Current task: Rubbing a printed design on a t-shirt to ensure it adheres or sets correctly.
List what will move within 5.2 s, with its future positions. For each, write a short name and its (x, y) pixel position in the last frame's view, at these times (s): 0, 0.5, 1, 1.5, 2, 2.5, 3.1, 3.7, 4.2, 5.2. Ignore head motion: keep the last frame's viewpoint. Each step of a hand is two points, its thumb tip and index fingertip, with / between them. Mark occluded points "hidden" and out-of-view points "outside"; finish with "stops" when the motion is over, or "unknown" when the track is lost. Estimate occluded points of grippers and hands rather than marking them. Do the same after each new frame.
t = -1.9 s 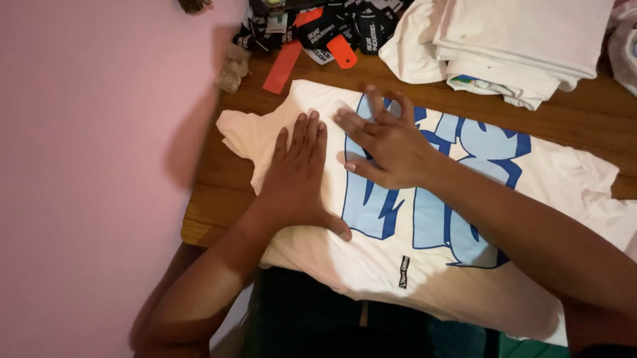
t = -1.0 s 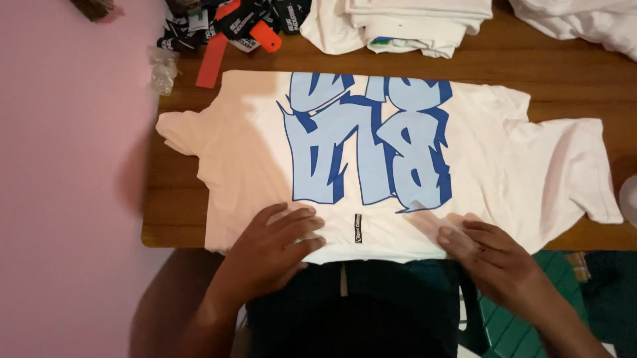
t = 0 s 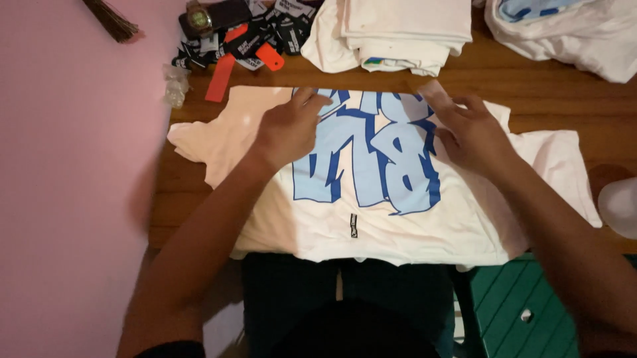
white t-shirt with blue graffiti print: (366, 164) (373, 145) (374, 155) (371, 155) (371, 155) (371, 161) (371, 177) (374, 180) (381, 163) (377, 162)
loop of clear tape: (434, 94) (423, 57) (394, 208) (395, 192) (411, 181) (439, 207) (398, 235) (425, 78) (436, 63) (482, 173)
left hand: (316, 120)/(328, 104) (324, 77)/(325, 67) (355, 261)/(350, 222) (360, 217)/(358, 206) (361, 208)/(354, 192) (305, 217)/(331, 193) (346, 248)/(333, 245) (313, 106)/(308, 97) (329, 98)/(325, 68) (314, 203)/(302, 201)
right hand: (437, 129)/(428, 102) (430, 76)/(414, 50) (390, 259)/(382, 211) (391, 216)/(384, 206) (405, 197)/(396, 181) (434, 215)/(426, 213) (411, 271)/(387, 237) (442, 110)/(416, 71) (439, 100)/(428, 47) (478, 203)/(470, 170)

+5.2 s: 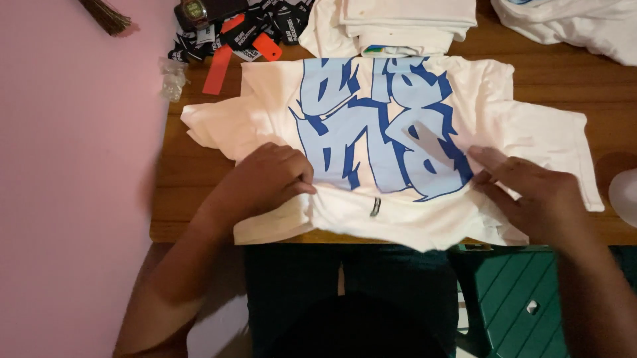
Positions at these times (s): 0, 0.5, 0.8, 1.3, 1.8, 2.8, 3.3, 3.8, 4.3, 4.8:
white t-shirt with blue graffiti print: (378, 147) (378, 147) (379, 145) (379, 141) (379, 143) (381, 149) (380, 178) (378, 181) (380, 155) (381, 160)
loop of clear tape: (485, 156) (462, 164) (430, 172) (475, 126) (430, 126) (453, 147) (423, 198) (463, 60) (449, 57) (479, 88)
left hand: (315, 190)/(303, 189) (311, 174)/(303, 173) (309, 144)/(322, 139) (337, 126)/(322, 141) (335, 190)/(328, 153) (306, 166)/(325, 146) (316, 238)/(330, 201) (290, 101)/(289, 102) (319, 102)/(314, 85) (314, 141)/(293, 104)
right hand: (481, 187)/(473, 153) (452, 220)/(450, 160) (407, 242)/(416, 165) (465, 156)/(459, 131) (426, 159)/(418, 117) (465, 169)/(438, 148) (439, 259)/(413, 200) (468, 102)/(452, 71) (439, 102)/(439, 49) (467, 131)/(470, 79)

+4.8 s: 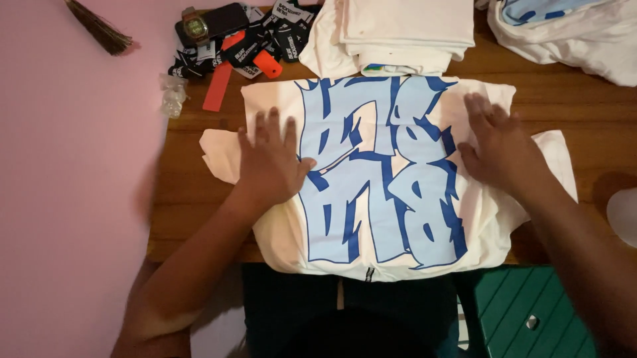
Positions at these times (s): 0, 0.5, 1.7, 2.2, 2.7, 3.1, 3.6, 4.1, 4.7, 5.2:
loop of clear tape: (478, 107) (388, 100) (366, 115) (361, 120) (362, 119) (366, 122) (369, 131) (360, 134) (363, 116) (365, 120)
left hand: (312, 159)/(291, 122) (366, 146)/(350, 93) (348, 116)/(351, 109) (347, 112)/(347, 121) (345, 108)/(353, 123) (349, 118)/(348, 123) (351, 124)/(356, 127) (347, 119)/(349, 123) (343, 111)/(345, 107) (344, 114)/(347, 108)
right hand: (466, 149)/(468, 99) (378, 135)/(376, 97) (371, 145)/(363, 131) (366, 150)/(354, 128) (376, 148)/(360, 128) (378, 147)/(360, 126) (388, 156)/(365, 138) (372, 160)/(356, 144) (408, 114)/(385, 118) (410, 118)/(385, 117)

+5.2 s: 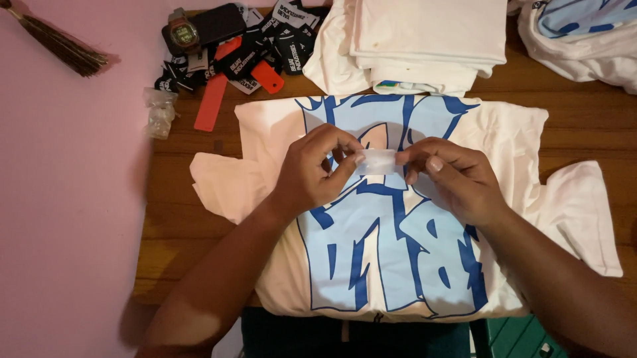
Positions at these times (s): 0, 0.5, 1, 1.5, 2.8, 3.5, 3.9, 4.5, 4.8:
left hand: (355, 156)/(358, 150) (358, 159)/(360, 154) (363, 162)/(365, 157) (364, 167)/(366, 158) (367, 170)/(371, 155) (368, 176)/(373, 167) (369, 167)/(372, 165) (370, 163)/(374, 155) (370, 159)/(373, 156)
right hand: (432, 162)/(401, 156) (440, 151)/(401, 156) (432, 157)/(397, 161) (418, 163)/(391, 163) (407, 173)/(388, 164) (411, 171)/(391, 161) (412, 166)/(388, 159) (405, 167)/(382, 163) (402, 172)/(382, 168)

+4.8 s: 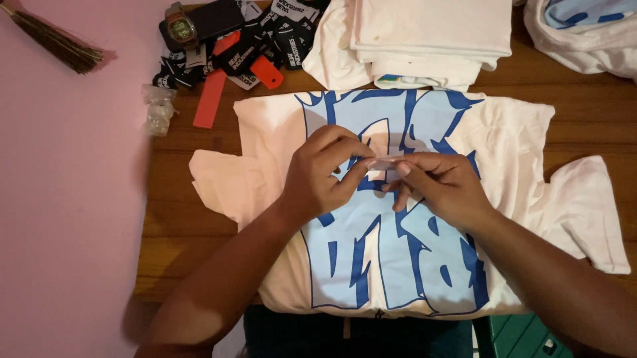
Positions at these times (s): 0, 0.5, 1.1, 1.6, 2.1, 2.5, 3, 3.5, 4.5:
left hand: (370, 156)/(374, 153) (372, 158)/(375, 157) (380, 168)/(378, 146) (381, 164)/(383, 162) (384, 163)/(384, 163) (386, 169)/(390, 164) (378, 176)/(371, 150) (383, 169)/(383, 161) (382, 174)/(382, 170)
right hand: (403, 169)/(383, 165) (397, 175)/(381, 170) (396, 176)/(383, 165) (395, 179)/(381, 165) (393, 177)/(381, 170) (391, 181)/(376, 171) (400, 171)/(381, 155) (408, 169)/(393, 151) (410, 163)/(392, 147)

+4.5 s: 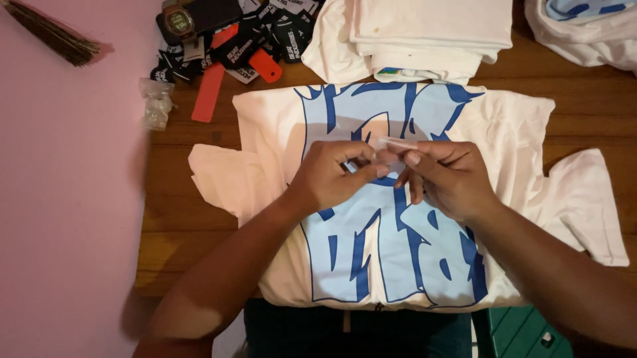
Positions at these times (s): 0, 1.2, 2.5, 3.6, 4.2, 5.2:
loop of clear tape: (395, 149) (380, 161) (380, 163) (356, 152) (357, 166) (357, 144)
left hand: (382, 167)/(382, 163) (388, 175)/(386, 148) (377, 156)/(381, 150) (334, 134)/(341, 114) (333, 187)/(322, 119) (329, 198)/(320, 120)
right hand: (410, 155)/(392, 140) (398, 168)/(381, 152) (394, 170)/(379, 160) (358, 215)/(366, 172) (351, 228)/(349, 168) (409, 129)/(365, 144)

